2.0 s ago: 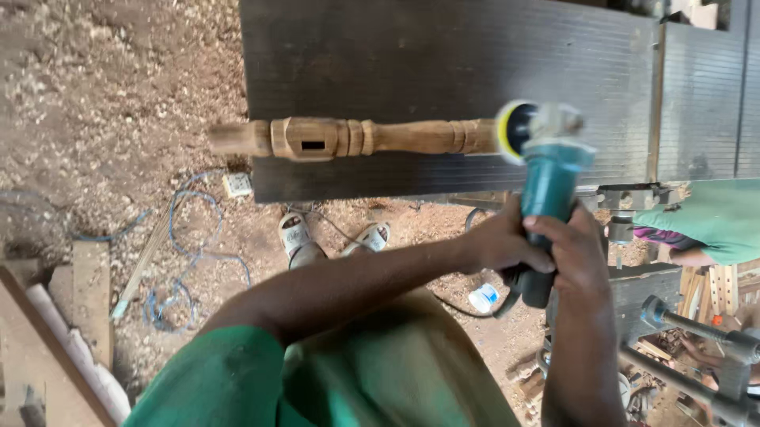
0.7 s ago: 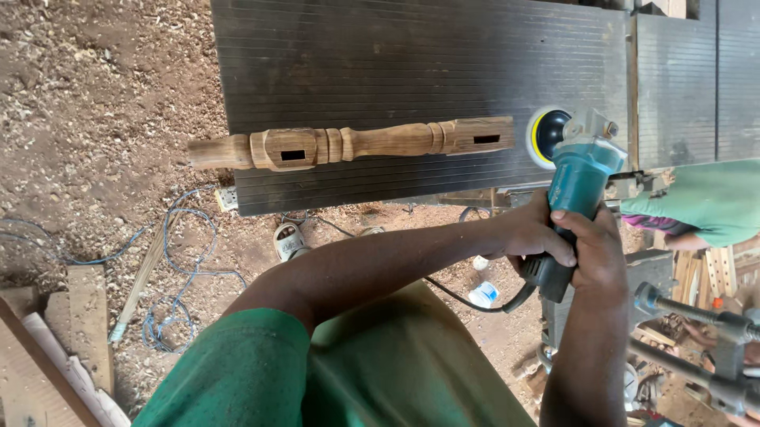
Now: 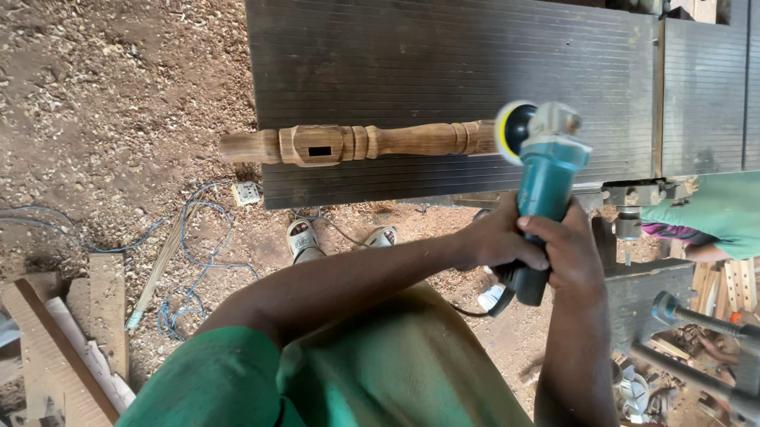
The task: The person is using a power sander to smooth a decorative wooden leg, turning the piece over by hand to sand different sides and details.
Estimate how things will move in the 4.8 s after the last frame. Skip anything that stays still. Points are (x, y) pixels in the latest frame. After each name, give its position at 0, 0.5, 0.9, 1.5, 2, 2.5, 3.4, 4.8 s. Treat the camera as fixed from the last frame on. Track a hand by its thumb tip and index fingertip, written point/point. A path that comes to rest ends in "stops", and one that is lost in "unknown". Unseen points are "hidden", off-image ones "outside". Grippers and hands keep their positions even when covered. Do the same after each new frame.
teal power sander: (544, 190) (543, 188) (559, 181) (552, 190) (545, 193) (571, 199) (597, 260) (534, 222)
left hand: (539, 267)/(532, 210) (540, 267)/(529, 208) (549, 255)/(537, 195) (550, 270)/(536, 210) (545, 267)/(533, 208) (566, 267)/(555, 216) (355, 176)/(343, 131) (534, 297)/(537, 239)
right hand: (529, 217)/(537, 191) (527, 217)/(531, 193) (533, 211)/(537, 186) (533, 220)/(536, 189) (525, 219)/(527, 195) (549, 224)/(549, 202) (574, 288)/(576, 259) (518, 260)/(521, 232)

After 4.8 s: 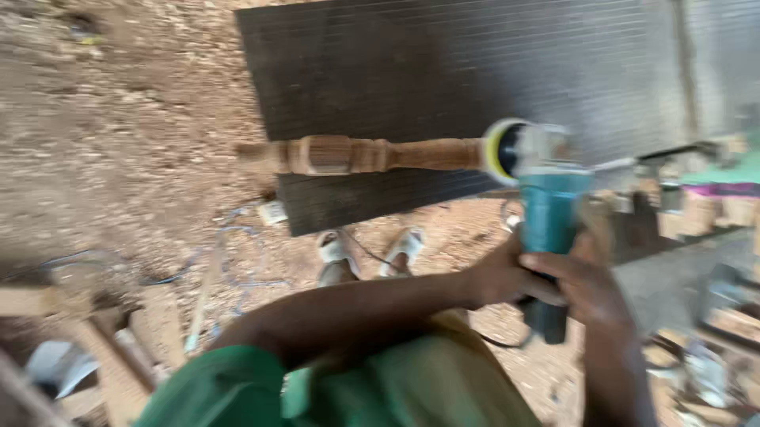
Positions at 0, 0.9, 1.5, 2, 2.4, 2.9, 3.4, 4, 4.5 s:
teal power sander: (549, 219) (572, 224) (567, 214) (538, 214) (541, 212) (532, 221) (606, 224) (586, 219) (572, 204)
left hand: (556, 298)/(555, 236) (568, 295)/(568, 243) (562, 293)/(556, 234) (555, 291)/(546, 227) (550, 289)/(542, 231) (542, 296)/(540, 236) (594, 294)/(592, 245) (581, 291)/(575, 240) (565, 275)/(561, 227)
right hand: (535, 261)/(537, 230) (552, 254)/(558, 224) (545, 242)/(553, 218) (529, 244)/(539, 213) (527, 242)/(535, 210) (518, 249)/(528, 219) (580, 248)/(587, 223) (564, 244)/(570, 219) (544, 235)/(551, 207)

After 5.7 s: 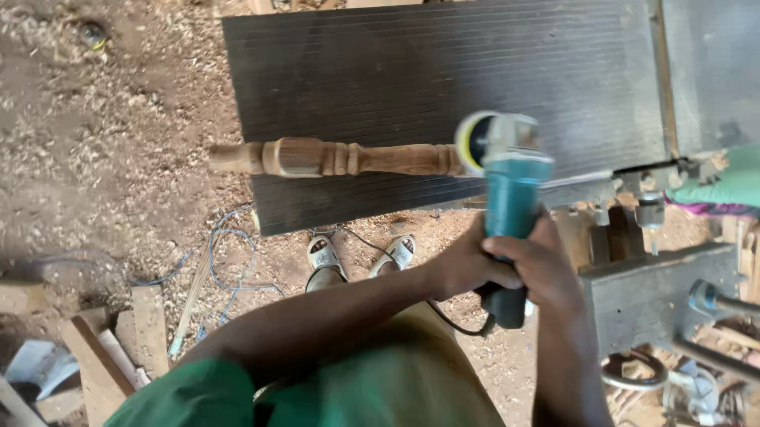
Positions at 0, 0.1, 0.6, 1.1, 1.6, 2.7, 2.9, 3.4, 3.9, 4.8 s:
teal power sander: (511, 206) (506, 203) (494, 213) (522, 223) (622, 240) (560, 217) (558, 215) (555, 203) (525, 208) (535, 214)
left hand: (522, 286)/(520, 223) (519, 277)/(509, 216) (513, 287)/(498, 226) (535, 297)/(518, 232) (393, 207)/(391, 156) (557, 293)/(543, 222) (553, 292)/(551, 224) (550, 282)/(549, 214) (541, 281)/(533, 215) (541, 285)/(533, 216)
right hand: (501, 239)/(511, 204) (497, 239)/(508, 203) (486, 251)/(494, 209) (509, 260)/(516, 222) (604, 273)/(604, 243) (543, 249)/(548, 219) (542, 244)/(547, 215) (533, 235)/(535, 209) (523, 242)/(528, 205) (515, 250)/(530, 211)

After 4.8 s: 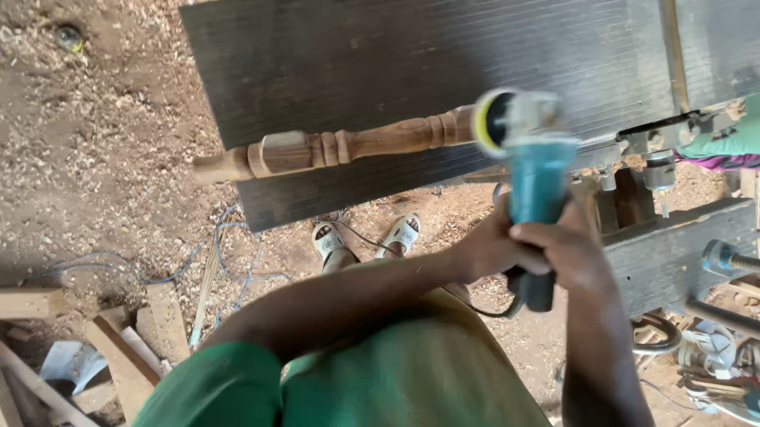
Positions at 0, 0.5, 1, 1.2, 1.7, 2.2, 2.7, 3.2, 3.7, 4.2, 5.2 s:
teal power sander: (538, 190) (544, 185) (622, 202) (613, 206) (599, 191) (534, 196) (555, 191) (580, 195) (578, 191) (450, 209) (448, 191)
turned wooden leg: (353, 145) (353, 145) (374, 128) (385, 134) (387, 134) (376, 141) (384, 141) (385, 150) (381, 150) (372, 148) (372, 148)
left hand: (547, 262)/(536, 193) (546, 255)/(534, 193) (353, 162)/(326, 113) (360, 168)/(333, 130) (364, 150)/(342, 122) (320, 172)/(275, 102) (319, 173)/(288, 140) (322, 176)/(291, 145) (351, 174)/(315, 156) (419, 248)/(415, 213) (449, 222)/(456, 201)
right hand: (519, 228)/(532, 188) (525, 222)/(534, 187) (604, 232)/(599, 202) (596, 235)/(593, 207) (581, 222)/(584, 194) (523, 232)/(529, 189) (537, 228)/(550, 189) (558, 232)/(565, 201) (562, 234)/(557, 199) (444, 255)/(450, 205) (455, 230)/(463, 185)

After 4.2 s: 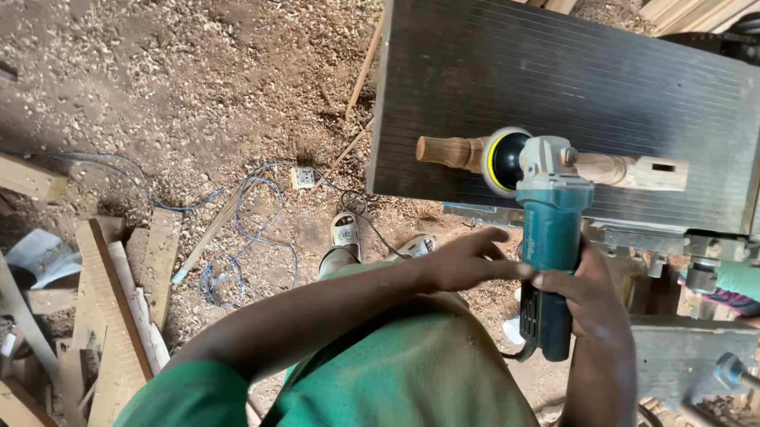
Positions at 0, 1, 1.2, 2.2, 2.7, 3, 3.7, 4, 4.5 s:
teal power sander: (551, 235) (553, 217) (562, 217) (542, 222) (552, 214) (542, 218) (526, 228) (600, 211) (671, 258)
left hand: (524, 264)/(504, 229) (566, 248)/(554, 228) (571, 243)/(560, 228) (566, 247)/(559, 222) (563, 243)/(556, 224) (562, 244)/(550, 220) (549, 253)/(542, 227) (586, 243)/(579, 223) (457, 189)/(454, 147)
right hand: (539, 277)/(544, 231) (548, 256)/(561, 215) (548, 259)/(558, 219) (543, 264)/(549, 217) (540, 263)/(546, 224) (536, 271)/(541, 215) (527, 270)/(535, 220) (583, 252)/(584, 218) (644, 296)/(636, 263)

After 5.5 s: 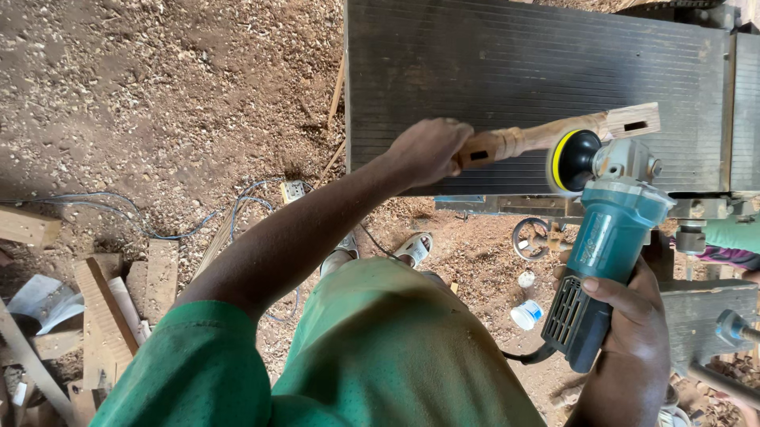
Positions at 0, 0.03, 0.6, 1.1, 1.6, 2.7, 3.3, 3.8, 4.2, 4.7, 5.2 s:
teal power sander: (609, 241) (609, 242) (536, 202) (542, 198) (534, 194) (535, 198) (508, 215) (535, 195) (544, 178) (518, 209) (538, 187)
turned wooden leg: (531, 138) (531, 137) (513, 133) stops
left hand: (457, 172)/(465, 144) (457, 166)/(464, 139) (552, 235)/(540, 206) (540, 225)/(530, 207) (544, 217)/(535, 197) (539, 223)/(525, 201) (527, 228)/(521, 203) (535, 223)/(522, 200) (539, 209)/(527, 193) (532, 224)/(518, 198) (541, 210)/(526, 196)
right hand: (588, 280)/(584, 238) (587, 280)/(584, 236) (526, 249)/(539, 200) (522, 240)/(533, 201) (528, 240)/(537, 199) (528, 247)/(535, 202) (517, 252)/(525, 205) (518, 240)/(525, 206) (528, 223)/(535, 198) (513, 243)/(524, 195) (528, 230)/(533, 202)

